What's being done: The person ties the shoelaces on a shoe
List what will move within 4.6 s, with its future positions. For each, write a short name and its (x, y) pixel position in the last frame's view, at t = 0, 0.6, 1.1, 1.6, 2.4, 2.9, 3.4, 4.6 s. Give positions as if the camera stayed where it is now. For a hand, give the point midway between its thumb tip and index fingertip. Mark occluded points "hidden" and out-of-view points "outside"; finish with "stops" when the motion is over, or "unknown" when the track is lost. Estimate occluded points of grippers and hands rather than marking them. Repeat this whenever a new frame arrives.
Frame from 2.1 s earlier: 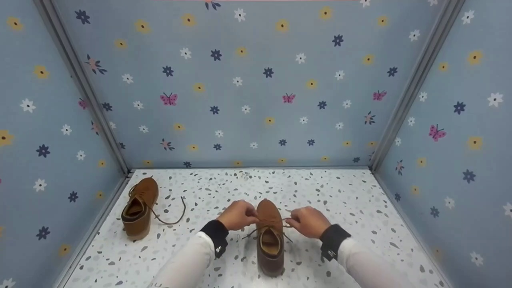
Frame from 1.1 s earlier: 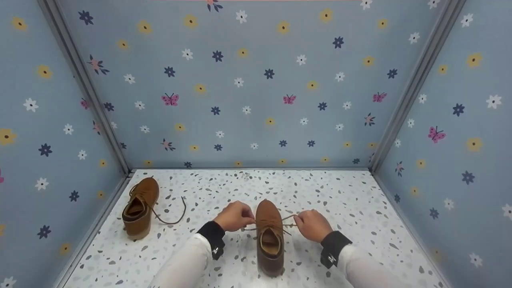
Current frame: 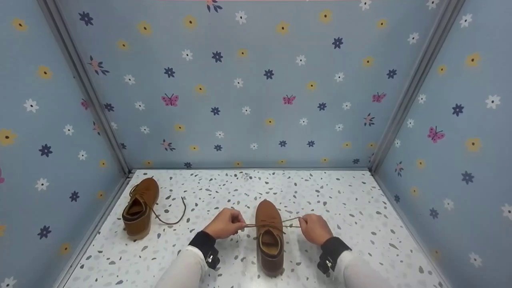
left hand: (239, 222) (237, 226) (239, 226) (241, 223) (240, 219) (230, 211) (204, 203) (137, 213)
right hand: (297, 219) (298, 219) (296, 221) (295, 222) (293, 221) (277, 232) (271, 248) (277, 255)

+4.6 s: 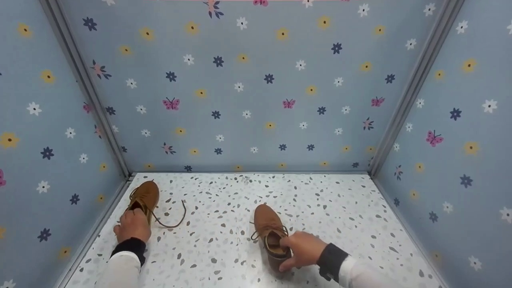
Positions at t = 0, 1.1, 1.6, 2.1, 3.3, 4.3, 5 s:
brown lace-up shoe: (272, 237) (311, 194) (317, 191) (321, 194) stops
brown lace-up shoe: (142, 204) (142, 204) (142, 203) hidden (197, 185) (234, 184) (234, 183)
right hand: (277, 258) (308, 205) (314, 199) (317, 202) (282, 196) (241, 210) (250, 217)

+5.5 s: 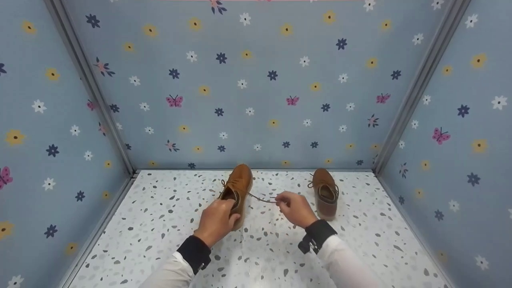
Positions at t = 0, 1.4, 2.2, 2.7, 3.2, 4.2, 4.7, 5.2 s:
brown lace-up shoe: (237, 192) (267, 228) (268, 235) stops
left hand: (232, 206) (269, 248) (241, 210) (241, 207) (250, 206) (255, 216) (249, 219) (240, 209)
right hand: (271, 199) (297, 196) (296, 196) (297, 194) (298, 188) (292, 195) stops

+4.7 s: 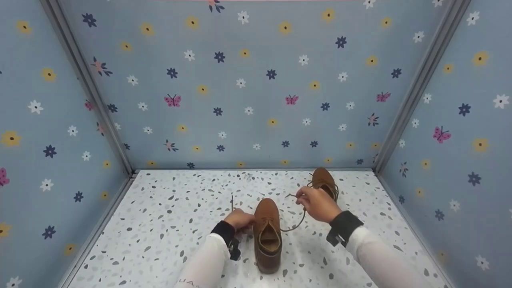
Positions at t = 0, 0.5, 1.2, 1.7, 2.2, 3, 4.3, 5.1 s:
left hand: (248, 220) (239, 209) (251, 191) (266, 191) (268, 203) (266, 208) (271, 209) (272, 212)
right hand: (291, 196) (292, 195) (299, 192) (302, 189) (303, 188) (300, 185) (288, 176) (280, 171)

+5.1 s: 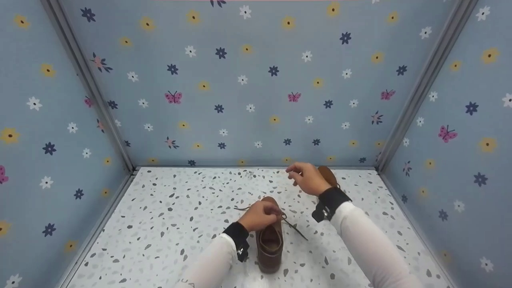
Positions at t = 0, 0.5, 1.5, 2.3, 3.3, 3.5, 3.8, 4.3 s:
left hand: (273, 211) (276, 217) (269, 199) (270, 206) (261, 209) stops
right hand: (282, 169) (295, 180) (286, 206) (275, 214) (283, 209) (284, 209) (289, 209) (302, 211)

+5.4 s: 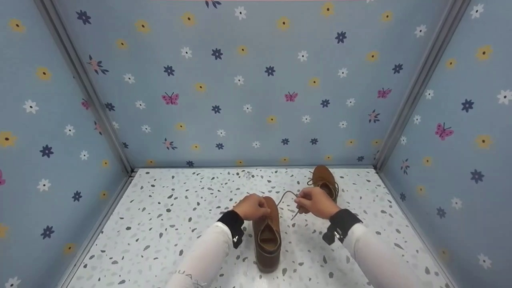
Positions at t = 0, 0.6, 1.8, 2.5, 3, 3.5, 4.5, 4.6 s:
right hand: (290, 199) (280, 198) (272, 222) (287, 214) (286, 211) (274, 212) (272, 218) (273, 219)

